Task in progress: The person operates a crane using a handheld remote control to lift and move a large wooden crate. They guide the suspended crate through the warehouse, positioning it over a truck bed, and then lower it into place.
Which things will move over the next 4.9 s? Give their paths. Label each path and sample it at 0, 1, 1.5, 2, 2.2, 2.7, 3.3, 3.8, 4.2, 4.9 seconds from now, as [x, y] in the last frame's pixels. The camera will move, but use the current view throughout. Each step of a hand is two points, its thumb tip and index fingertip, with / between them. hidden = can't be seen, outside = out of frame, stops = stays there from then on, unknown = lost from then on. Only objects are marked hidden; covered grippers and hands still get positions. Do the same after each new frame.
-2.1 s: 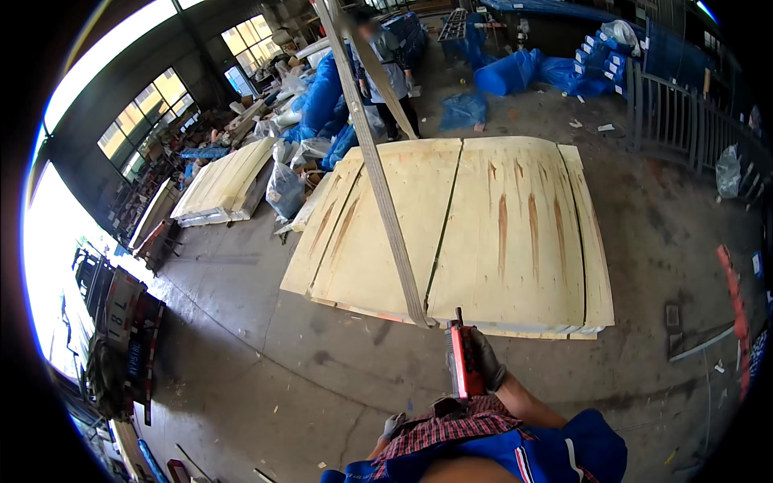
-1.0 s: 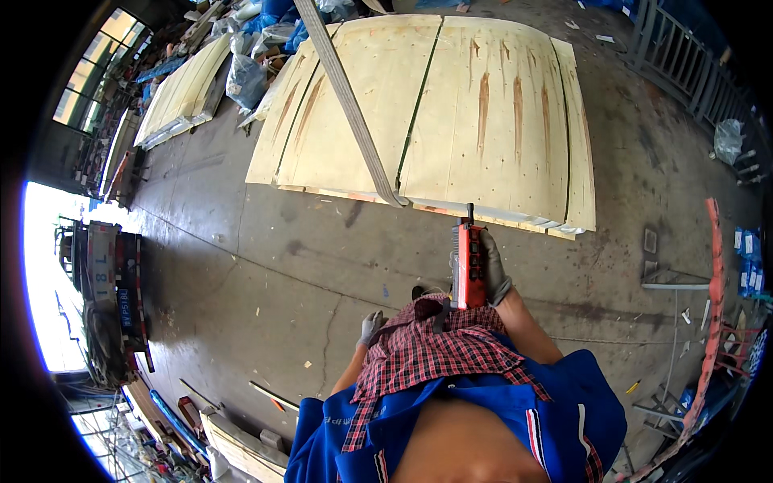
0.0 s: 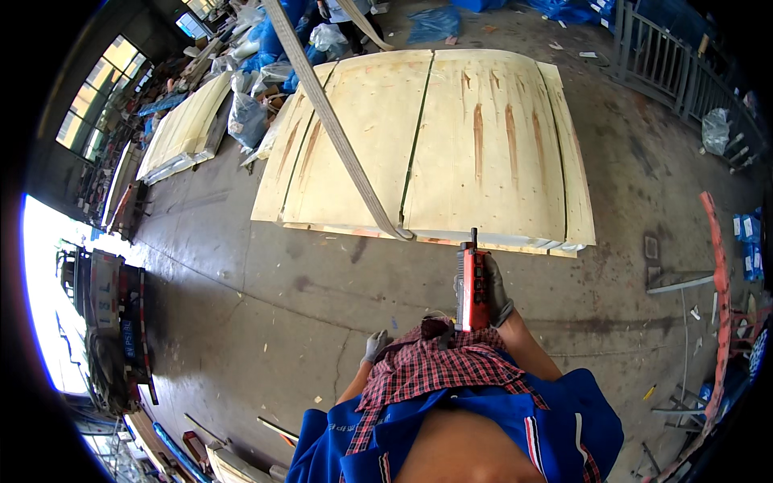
orange crane remote control: [472, 289] [475, 290] [477, 293] [478, 294] [478, 294] [475, 294] [473, 291] [465, 264] [440, 245] [425, 240]
grey webbing lifting sling: [335, 130] [335, 130] [335, 130] [335, 130] [335, 130] [335, 130] [335, 130] [335, 130] [316, 72] [335, 102]
left hand: [385, 329]/[388, 334] [384, 332]/[387, 332] [388, 331]/[391, 334] [387, 331]/[390, 335] [388, 332]/[390, 335] [359, 253]/[364, 252] [359, 214]/[365, 210] [300, 110]/[301, 105] [314, 88]/[324, 85] [351, 150]/[356, 159]
right hand: [489, 254]/[459, 259] [491, 256]/[469, 267] [494, 261]/[472, 273] [496, 267]/[475, 272] [496, 266]/[475, 271] [493, 268]/[470, 273] [485, 272]/[470, 273] [477, 244]/[461, 240] [454, 227]/[440, 225] [448, 224]/[431, 220]

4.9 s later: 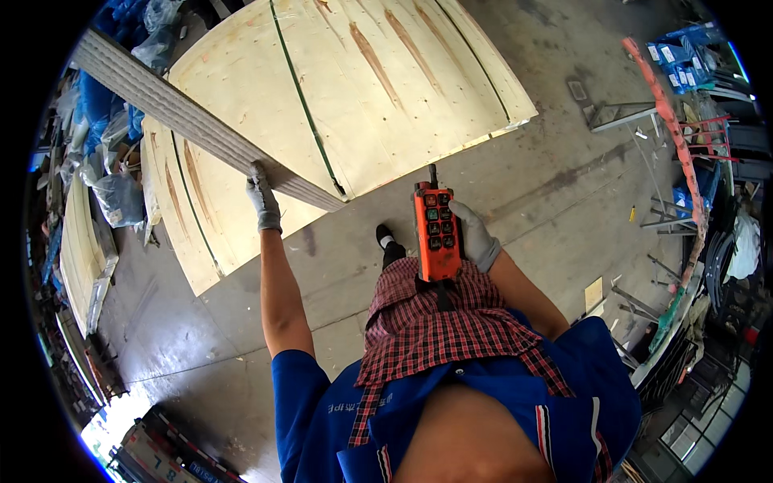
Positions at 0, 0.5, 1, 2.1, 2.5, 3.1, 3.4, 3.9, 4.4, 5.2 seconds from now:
orange crane remote control: [436, 233] [433, 232] [441, 242] [449, 236] [449, 219] [431, 205] [450, 220] [466, 243] [451, 227] [451, 206]
grey webbing lifting sling: [205, 130] [198, 150] [194, 205] [295, 72] [183, 104] [227, 73] [247, 96] [253, 164] [194, 104] [135, 86]
left hand: [254, 165]/[265, 170] [274, 196]/[283, 204] [335, 255]/[344, 264] [346, 288]/[354, 304] [326, 270]/[342, 289] [313, 166]/[312, 156] [365, 214]/[370, 209] [372, 268]/[377, 267] [345, 221]/[347, 223] [363, 175]/[365, 177]
right hand: [453, 201]/[426, 203] [442, 207]/[419, 208] [449, 216]/[429, 223] [460, 203]/[432, 207] [460, 185]/[433, 190] [439, 177]/[417, 179] [460, 192]/[434, 196] [474, 215]/[449, 226] [461, 181]/[429, 198] [468, 162]/[440, 173]

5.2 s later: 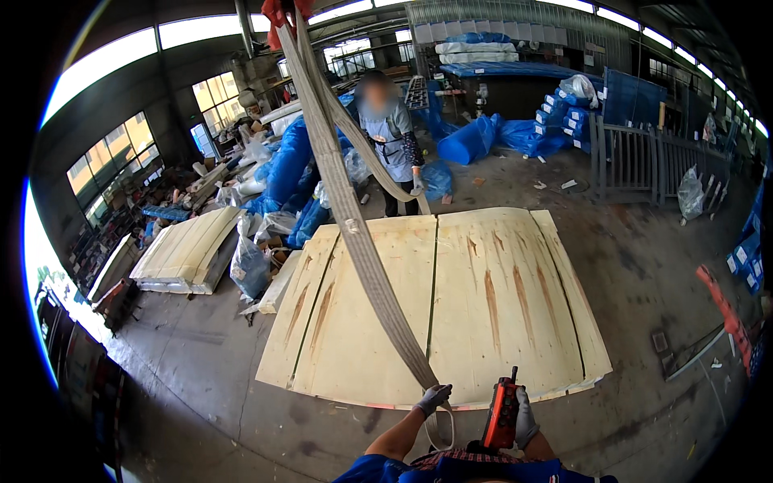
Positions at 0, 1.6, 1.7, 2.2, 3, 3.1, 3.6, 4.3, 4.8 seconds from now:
orange crane remote control: [501, 414] [508, 424] [505, 423] [511, 424] [534, 433] [544, 436] [569, 451] [624, 442] [675, 401]
grey webbing lifting sling: [354, 235] [374, 270] stops
left hand: [450, 386]/[451, 389] [421, 459]/[422, 451] [421, 454]/[421, 448] [412, 445]/[413, 446] [419, 447]/[419, 450] [423, 455]/[424, 459] [438, 466]/[439, 468] [494, 466]/[489, 470] [558, 465]/[552, 468]
right hand: [524, 387]/[503, 391] [530, 397]/[506, 403] [529, 396]/[505, 400] [535, 396]/[510, 400] [558, 407]/[536, 414] [567, 411]/[546, 418] [591, 430]/[573, 434] [639, 420]/[624, 422] [684, 381]/[673, 388]

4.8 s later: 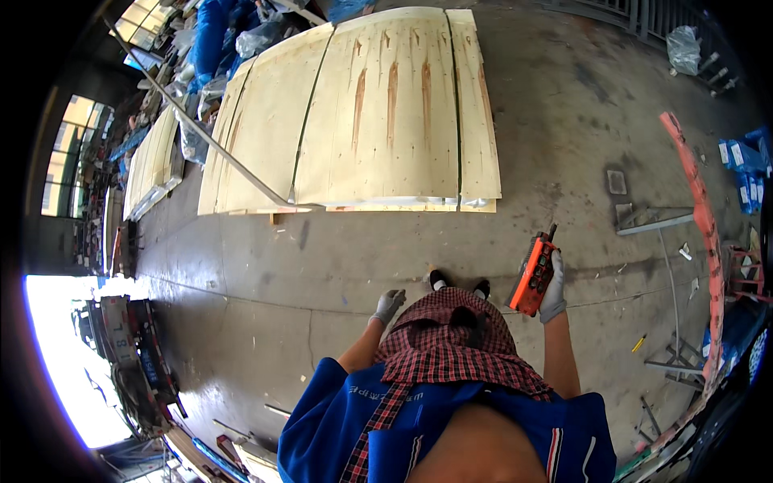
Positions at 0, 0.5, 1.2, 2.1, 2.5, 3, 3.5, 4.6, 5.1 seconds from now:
orange crane remote control: [534, 275] [471, 260] [415, 230] [339, 242] [339, 225] [341, 226] [343, 226] [339, 226] [326, 225]
grey webbing lifting sling: [205, 136] [205, 136] [205, 136] [242, 158] [253, 171] [277, 189] [277, 212] [293, 206] [286, 196]
left hand: [403, 291]/[403, 293] [381, 298]/[382, 302] [302, 260]/[309, 261] [277, 189]/[278, 185] [283, 199]/[285, 195] [276, 197]/[278, 193] [291, 222]/[293, 218] [325, 226]/[327, 221] [290, 203]/[292, 197]
right hand: [557, 251]/[536, 252] [487, 238]/[466, 241] [420, 208]/[408, 216] [347, 220]/[344, 234] [340, 205]/[340, 221] [339, 217]/[340, 223] [339, 218]/[339, 224] [335, 218]/[336, 220] [323, 215]/[321, 218]

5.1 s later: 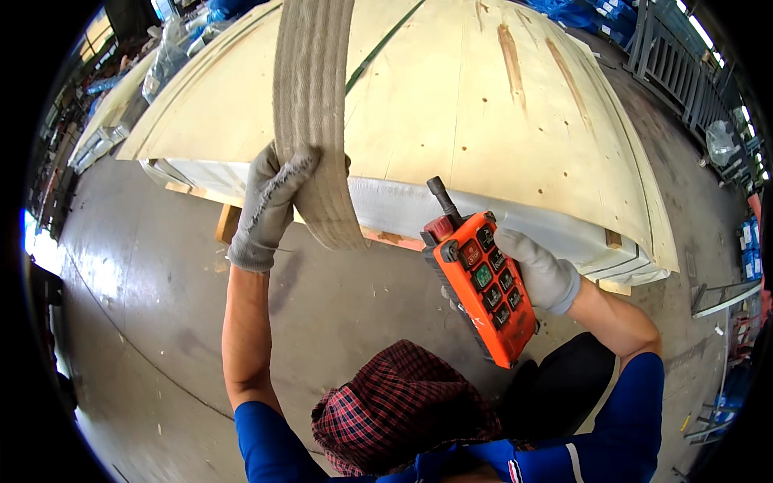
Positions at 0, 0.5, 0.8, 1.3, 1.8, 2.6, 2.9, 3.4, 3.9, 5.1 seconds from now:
orange crane remote control: [483, 287] [531, 276] [630, 270] hidden hidden hidden [747, 302] [751, 268] [748, 276] [736, 263]
large strapped plywood crate: [417, 115] [417, 115] [417, 115] [417, 115] [417, 115] [526, 53] [549, 67] [516, 66] [560, 64] [596, 63]
grey webbing lifting sling: [312, 115] outside hidden hidden hidden hidden hidden hidden hidden hidden
left hand: [316, 150]/[325, 142] [295, 49]/[301, 60] [294, 47]/[299, 61] [308, 46]/[278, 69] outside [656, 238]/[629, 204] [643, 261]/[629, 220] [611, 266]/[589, 285] [631, 258]/[609, 271] [651, 255]/[633, 265]
right hand: [497, 237]/[443, 254] [537, 213]/[485, 232] [629, 204]/[580, 216] unknown

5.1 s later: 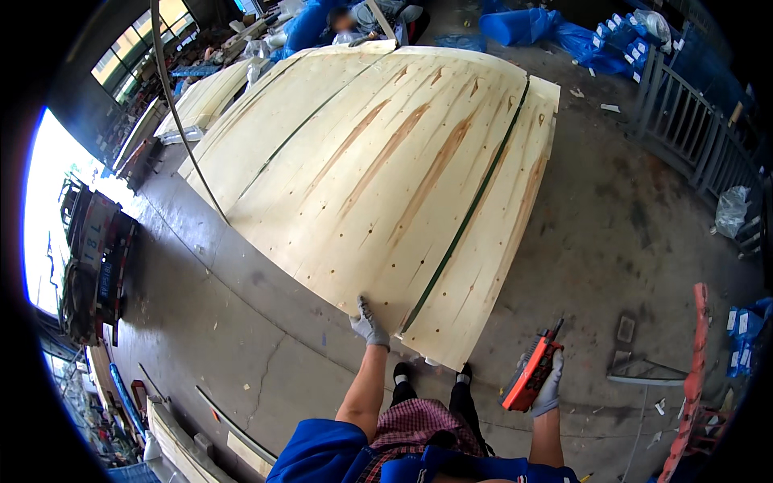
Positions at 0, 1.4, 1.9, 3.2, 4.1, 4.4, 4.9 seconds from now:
orange crane remote control: [533, 373] [514, 345] [497, 328] [494, 336] [485, 329] stops
large strapped plywood crate: [368, 163] [355, 182] [369, 190] [414, 185] [409, 187] [404, 187] [398, 188]
left hand: [361, 296]/[359, 298] [353, 295]/[351, 291] [351, 293]/[351, 287] [343, 287]/[338, 276] [335, 286]/[334, 273] stops
right hand: [562, 348]/[534, 352] [540, 327]/[517, 320] [520, 310]/[499, 306] [515, 317]/[489, 312] [502, 310]/[481, 309] stops

